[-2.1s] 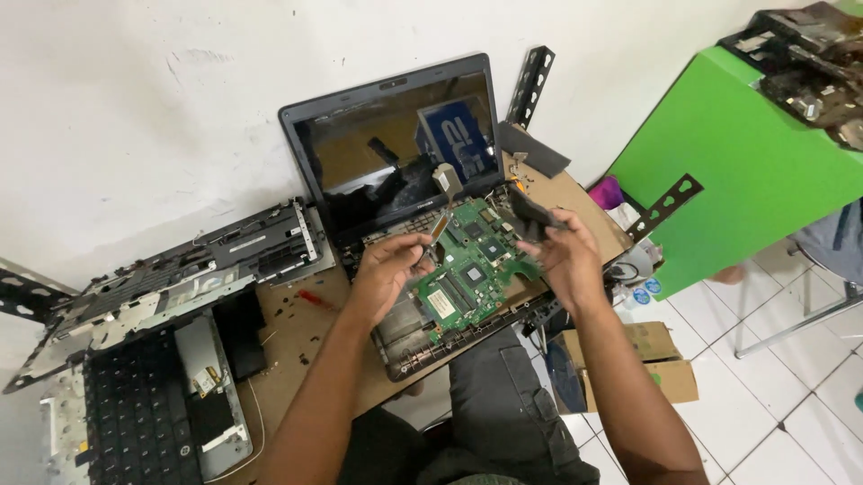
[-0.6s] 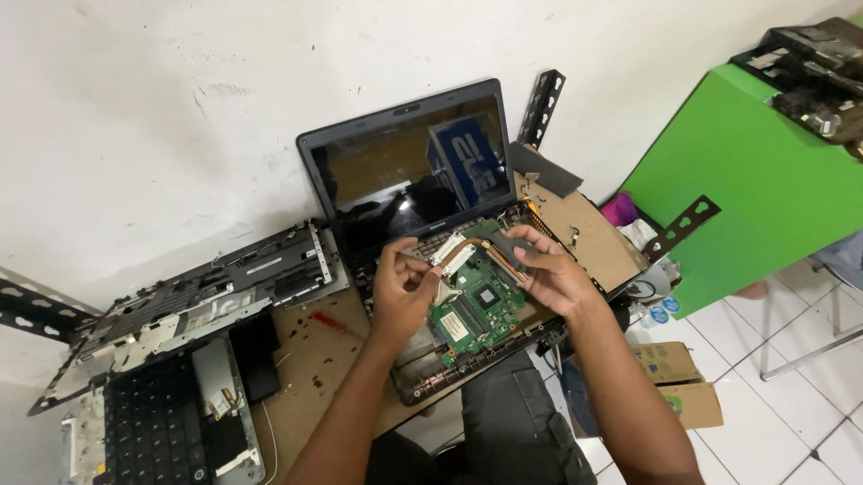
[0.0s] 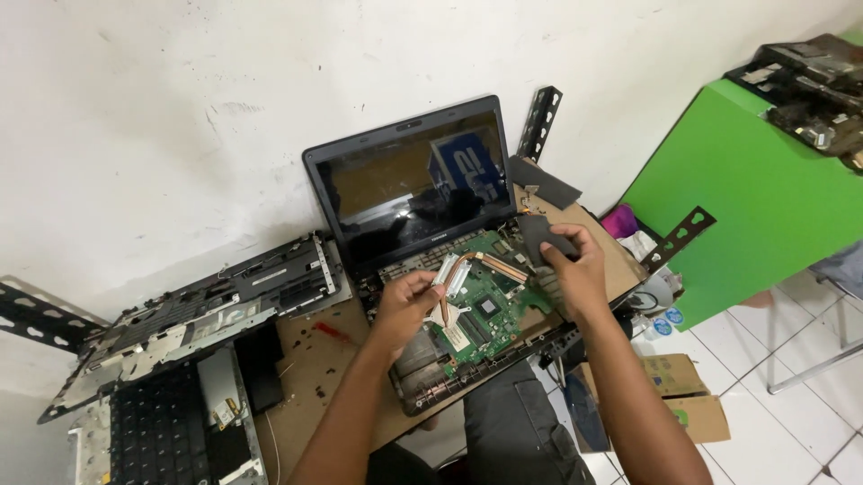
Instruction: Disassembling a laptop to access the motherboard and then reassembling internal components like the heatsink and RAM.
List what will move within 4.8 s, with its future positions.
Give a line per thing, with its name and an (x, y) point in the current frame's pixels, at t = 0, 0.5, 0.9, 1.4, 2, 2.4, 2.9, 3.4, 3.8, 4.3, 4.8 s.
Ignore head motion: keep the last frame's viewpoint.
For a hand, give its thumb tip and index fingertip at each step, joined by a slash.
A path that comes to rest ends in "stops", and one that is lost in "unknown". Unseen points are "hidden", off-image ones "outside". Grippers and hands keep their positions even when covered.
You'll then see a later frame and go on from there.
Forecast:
copper pipe heatsink: (464, 263) (451, 275) (447, 262) (445, 270) stops
dark grey sanding pad: (542, 238) (485, 261) (465, 298) (466, 294) (475, 291) (477, 292) (468, 305) (464, 308) (463, 311) (471, 308) (473, 303)
left hand: (441, 289)/(446, 280) (444, 286)/(446, 271) (439, 283)/(438, 266) (443, 283)/(441, 265) (445, 284)/(444, 267) (446, 285)/(446, 267) (436, 285)/(440, 269) (429, 276)/(441, 264) stops
right hand: (540, 244)/(548, 232) (493, 271)/(477, 260) (464, 294)/(438, 285) (465, 290)/(447, 285) (472, 284)/(452, 281) (473, 285)/(457, 285) (460, 294)/(441, 298) (460, 306)/(439, 302) (460, 307)/(439, 306) (467, 303)/(449, 299) (472, 301)/(452, 292)

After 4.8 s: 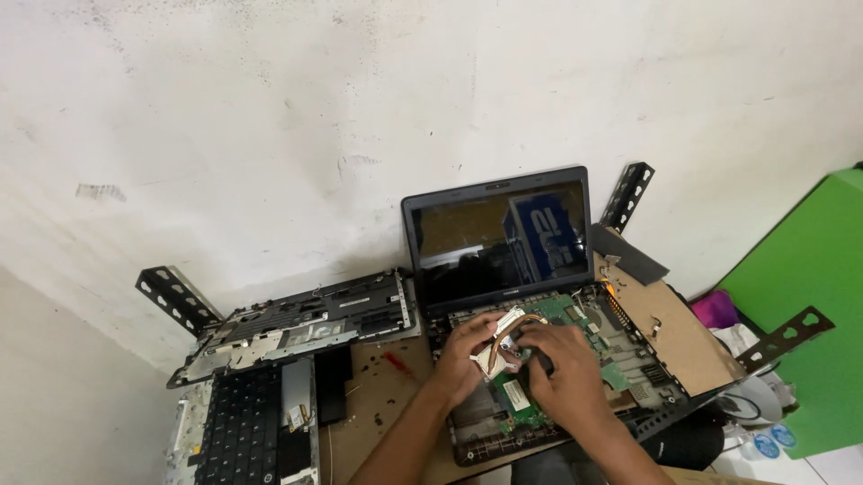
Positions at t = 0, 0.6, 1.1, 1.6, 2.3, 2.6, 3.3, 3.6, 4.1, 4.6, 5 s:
dark grey sanding pad: (538, 358) (544, 361) (551, 361) (532, 373) (621, 345) (625, 339) (562, 336) (566, 335) (634, 344) (607, 390) (613, 397)
left hand: (498, 326)/(514, 318) (498, 326)/(511, 312) (498, 326)/(513, 311) (500, 325)/(511, 315) (491, 319)/(504, 303) (503, 331)/(509, 307) (510, 343)/(516, 321) (507, 339)/(514, 317) (505, 332)/(508, 311) (505, 331)/(506, 311) (512, 339)/(513, 316)
right hand: (538, 356)/(519, 343) (538, 358)/(526, 344) (550, 359)/(534, 344) (521, 366)/(508, 348) (616, 341)/(651, 327) (618, 328)/(637, 327) (575, 318)/(550, 318) (557, 328)/(556, 315) (625, 343)/(619, 324) (586, 386)/(570, 369) (584, 387)/(579, 383)

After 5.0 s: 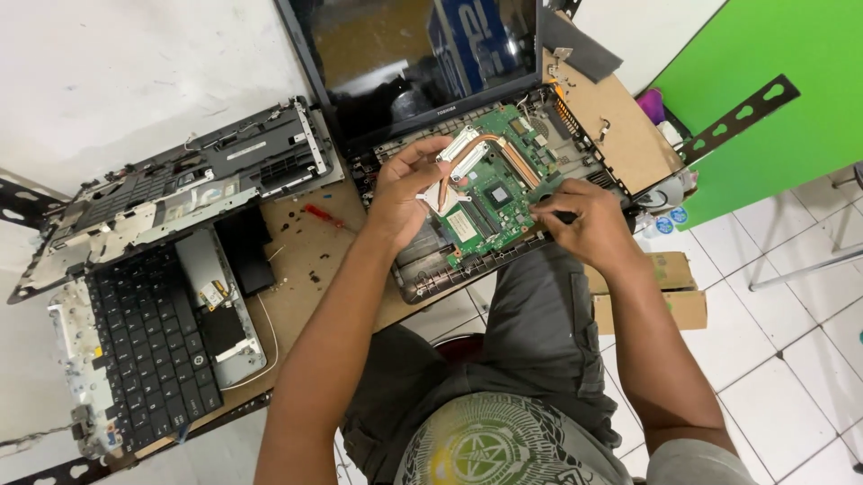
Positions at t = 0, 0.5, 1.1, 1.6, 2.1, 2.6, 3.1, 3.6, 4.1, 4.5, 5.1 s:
copper pipe heatsink: (471, 148) (473, 150) (475, 149) (476, 149) (477, 150) (465, 157) (465, 168) (466, 166) (469, 159) (467, 166) (468, 169)
dark grey sanding pad: (564, 216) (625, 185) (696, 173) (690, 174) (639, 146) (515, 148) (499, 156) (504, 153) (513, 150) (509, 154) (558, 139)
left hand: (452, 169)/(451, 140) (455, 170)/(453, 141) (453, 169)/(454, 145) (453, 168)/(454, 145) (455, 168)/(457, 141) (453, 172)/(455, 144) (455, 176)/(459, 151) (444, 169)/(458, 148) (452, 174)/(467, 155) (449, 169)/(464, 170) (446, 174)/(435, 188)
right hand: (533, 211)/(528, 207) (602, 176)/(599, 174) (671, 152)/(676, 168) (662, 157)/(694, 139) (624, 142)/(647, 110) (498, 145)/(496, 119) (482, 151)/(478, 125) (499, 135)/(475, 123) (502, 132)/(477, 123) (506, 139)/(483, 123) (548, 127)/(563, 102)

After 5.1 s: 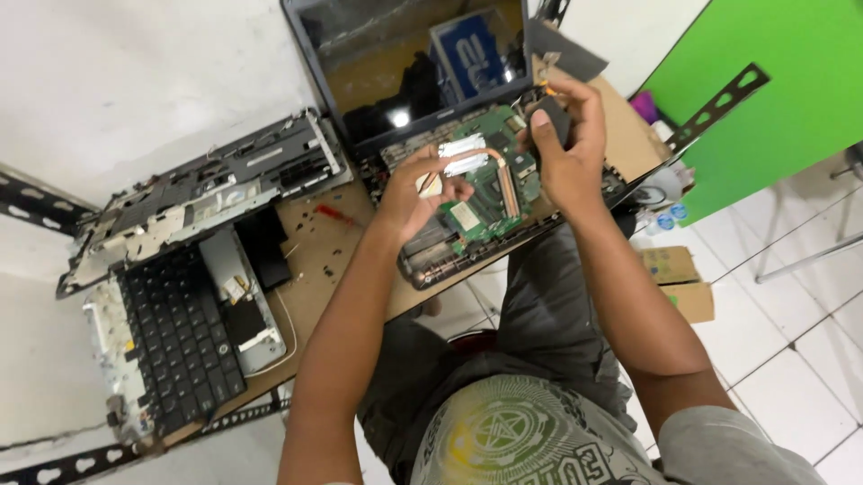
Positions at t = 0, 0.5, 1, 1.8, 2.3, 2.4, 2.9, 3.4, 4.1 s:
copper pipe heatsink: (469, 156) (468, 149) (438, 163) (435, 167) (437, 167) (438, 164) (437, 166) (442, 164) (448, 157)
dark grey sanding pad: (549, 121) (545, 139) (480, 146) (482, 151) (483, 151) (482, 151) (480, 154) (482, 150) (488, 159)
left hand: (448, 162)/(439, 175) (450, 156)/(433, 170) (437, 156)/(429, 163) (435, 156)/(430, 162) (435, 155)/(434, 165) (437, 154)/(434, 162) (442, 148)/(444, 163) (439, 155)/(449, 164) (467, 166)/(441, 152)
right hand: (539, 110)/(551, 88) (541, 127)/(555, 110) (463, 139)/(465, 125) (469, 153)/(466, 119) (473, 154)/(469, 122) (471, 150)/(466, 123) (469, 157)/(466, 130) (474, 153)/(470, 128) (488, 148)/(475, 135)

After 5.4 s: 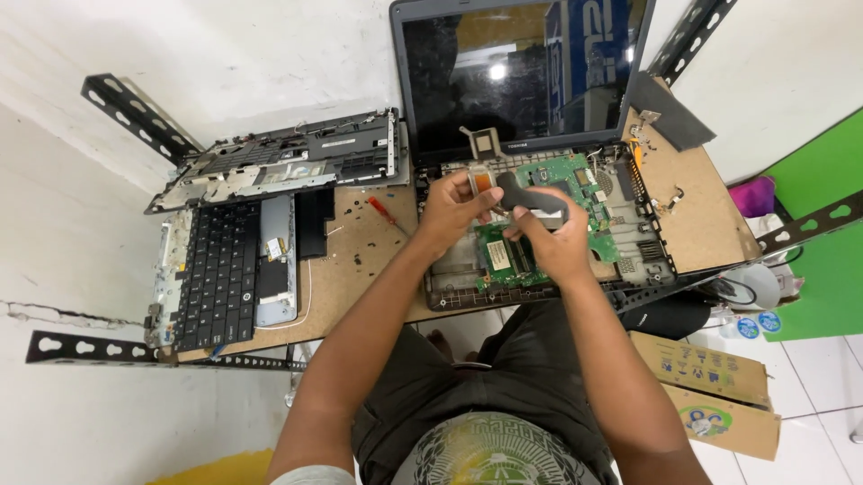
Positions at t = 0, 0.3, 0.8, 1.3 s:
copper pipe heatsink: (484, 175) (484, 174) (474, 163) (490, 157)
dark grey sanding pad: (529, 197) (534, 188) (588, 170) (519, 194)
left hand: (502, 192)/(494, 184) (493, 187)/(493, 173) (476, 175)/(472, 150) (494, 202)/(504, 173)
right hand: (518, 210)/(518, 196) (538, 194)/(532, 186) (594, 184)/(605, 154) (507, 206)/(502, 182)

